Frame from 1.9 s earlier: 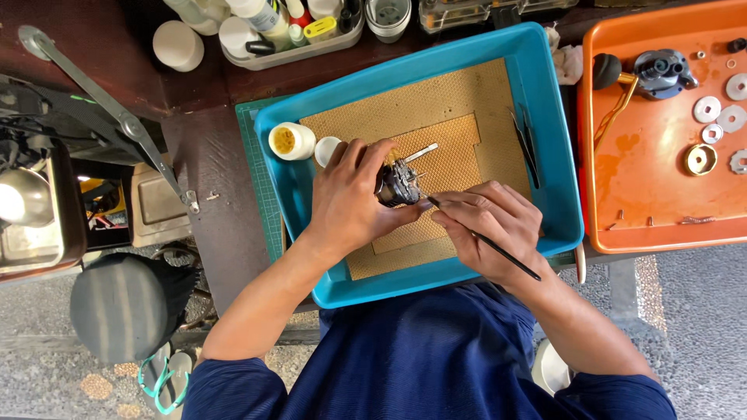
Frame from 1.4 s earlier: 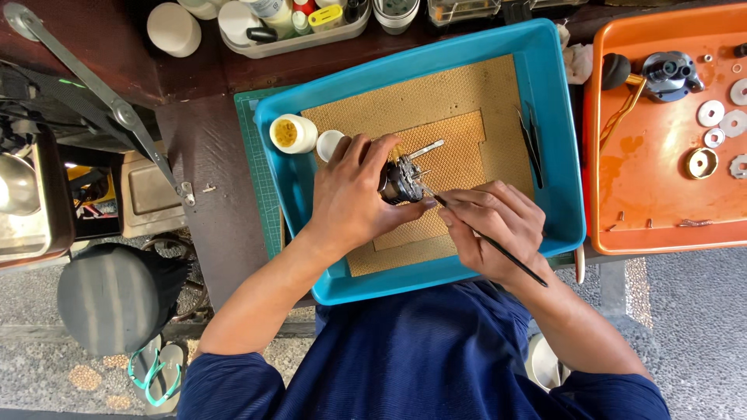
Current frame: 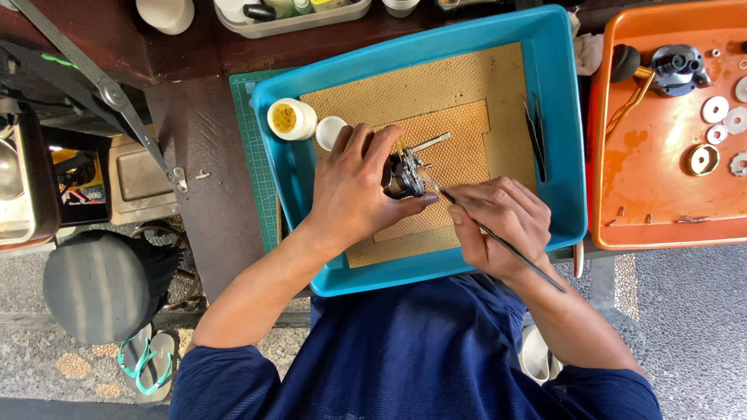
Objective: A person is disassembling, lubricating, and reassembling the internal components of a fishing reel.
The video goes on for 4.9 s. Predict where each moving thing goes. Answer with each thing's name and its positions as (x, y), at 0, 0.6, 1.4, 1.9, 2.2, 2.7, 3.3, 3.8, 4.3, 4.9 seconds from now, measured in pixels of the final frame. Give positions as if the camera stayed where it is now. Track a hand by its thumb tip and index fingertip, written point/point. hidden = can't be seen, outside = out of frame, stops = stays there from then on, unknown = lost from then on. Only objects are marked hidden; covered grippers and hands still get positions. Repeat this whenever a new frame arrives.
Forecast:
thin black-handled brush: (495, 237) (511, 228) (504, 212) (537, 194) (547, 194) (542, 195) (523, 181) (503, 204) (500, 212) (543, 148)
left hand: (434, 198)/(399, 128) (442, 210)/(414, 137) (438, 206)/(411, 138) (433, 211)/(417, 132) (430, 212)/(417, 133) (421, 213)/(420, 132) (426, 215)/(432, 138) (423, 215)/(423, 136) (425, 214)/(419, 133) (427, 226)/(418, 144)
right hand: (449, 203)/(457, 207) (454, 202)/(467, 202) (465, 185)/(468, 194) (483, 170)/(486, 184) (495, 169)/(493, 183) (488, 172)/(486, 185) (470, 173)/(468, 185) (452, 185)/(459, 191) (449, 181)/(451, 188) (489, 147)/(495, 132)

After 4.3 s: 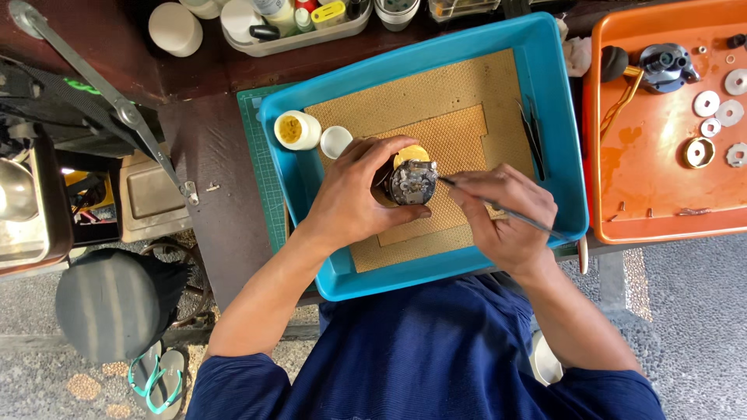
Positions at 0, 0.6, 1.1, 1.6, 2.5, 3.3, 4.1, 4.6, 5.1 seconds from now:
fishing reel body with exposed mechanism: (412, 181) (417, 186) (408, 191) (408, 191) (464, 164) (471, 168) (453, 176) stops
thin black-handled brush: (500, 207) (539, 142) (311, 65) (305, 77) stops
silver toothed ratchet washer: (736, 155) (736, 155) (736, 155) (736, 155) (736, 155) (742, 153) (510, 109) (483, 138) (490, 139)
left hand: (428, 214)/(419, 136) (431, 226)/(418, 148) (409, 239)/(386, 163) (374, 209)/(355, 180) (474, 202)/(480, 129) (494, 201)/(512, 129) (517, 101)/(513, 115) (487, 133)/(488, 117) (486, 140)/(490, 125)
right hand: (449, 180)/(452, 186) (486, 146)/(491, 132) (304, 107)/(333, 97) (332, 97)/(355, 97) outside (746, 165)/outside (546, 107)/(535, 105) (508, 145)/(504, 120) (514, 138)/(505, 134)

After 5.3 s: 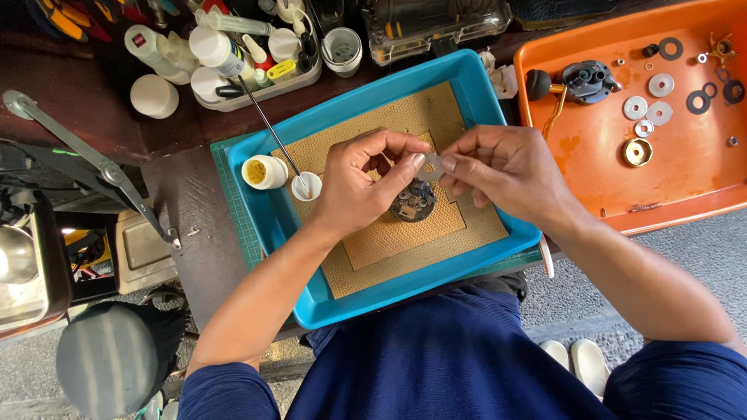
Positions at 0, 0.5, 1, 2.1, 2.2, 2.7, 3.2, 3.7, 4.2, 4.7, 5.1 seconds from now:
silver toothed ratchet washer: (430, 167) (397, 148) (380, 160) (404, 146) (410, 150) (425, 161) (429, 177) (422, 180) stops
left hand: (421, 159)/(426, 148) (392, 140)/(401, 130) (376, 154)/(384, 151) (395, 138)/(400, 128) (401, 145)/(405, 131) (410, 160)/(417, 147) (409, 163)/(416, 156) (408, 172)/(417, 166) (401, 179)/(412, 175) stops
right hand: (448, 164)/(443, 163) (438, 167)/(433, 162) (442, 198)/(442, 191) (443, 175)/(439, 166) (439, 170)/(439, 161) (440, 156)/(442, 161) (442, 162)/(440, 166) (433, 164)/(430, 168) (432, 175)/(425, 169) stops

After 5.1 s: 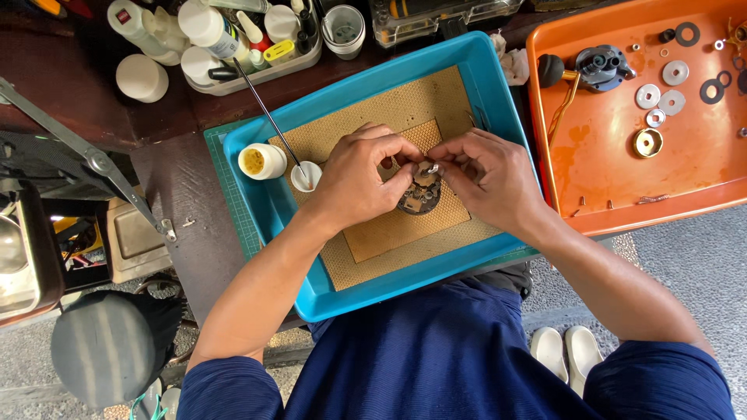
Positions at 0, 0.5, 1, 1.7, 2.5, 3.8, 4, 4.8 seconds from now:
left hand: (409, 165)/(421, 163) (421, 229)/(428, 152) (419, 227)/(425, 153) (406, 229)/(434, 156) (430, 209)/(425, 148) (437, 215)/(424, 150) (439, 214)/(425, 152) (397, 180)/(428, 145)
right hand: (442, 164)/(436, 159) (425, 168)/(439, 164) (431, 166)/(429, 166) (436, 189)/(440, 164) (431, 226)/(430, 195) (440, 216)/(436, 198) (442, 220)/(434, 195) (426, 218)/(430, 198)

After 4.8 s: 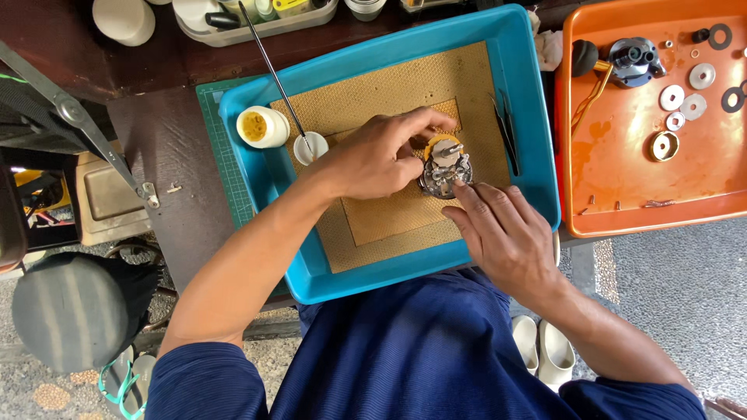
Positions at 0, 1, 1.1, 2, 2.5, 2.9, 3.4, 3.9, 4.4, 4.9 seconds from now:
left hand: (415, 161)/(452, 126) (439, 162)/(452, 152) (440, 162)/(445, 158) (440, 165)/(440, 159) (442, 163)/(441, 160) (428, 165)/(444, 162) (422, 168)/(449, 154) (421, 177)/(449, 151) (434, 193)/(453, 151) (438, 195)/(452, 152)
right hand: (444, 205)/(452, 184) (453, 196)/(458, 184) (455, 195)/(459, 184) (459, 194)/(461, 182) (461, 193)/(463, 179) (462, 193)/(465, 175) (462, 194)/(465, 177) (462, 193)/(464, 178) (463, 192)/(462, 188) (462, 188)/(455, 192)

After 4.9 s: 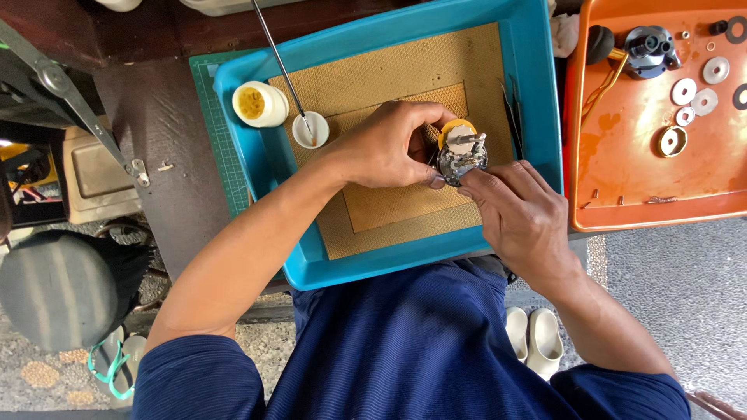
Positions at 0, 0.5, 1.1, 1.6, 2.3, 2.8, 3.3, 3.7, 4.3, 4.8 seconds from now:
fishing reel body with exposed mechanism: (461, 156) (460, 159) (456, 158) (453, 157) (453, 158) (455, 157) (456, 157) (457, 159) (480, 147) (541, 161)
silver toothed ratchet washer: (460, 140) (460, 143) (455, 143) (451, 142) (452, 143) (453, 143) (455, 143) (457, 143) (480, 134) (542, 142)
left hand: (443, 184)/(459, 139) (445, 185)/(459, 141) (439, 185)/(456, 144) (443, 182)/(456, 140) (438, 180)/(453, 141) (437, 185)/(453, 144) (445, 177)/(460, 135) (439, 179)/(464, 131) (478, 198)/(491, 99) (542, 187)/(571, 91)
right hand: (469, 177)/(462, 181) (465, 180)/(461, 188) (456, 188)/(456, 188) (457, 180)/(452, 186) (459, 184)/(457, 191) (459, 180)/(458, 188) (463, 179)/(458, 191) (462, 194)/(458, 196) (554, 193)/(551, 188) (713, 154)/(718, 142)

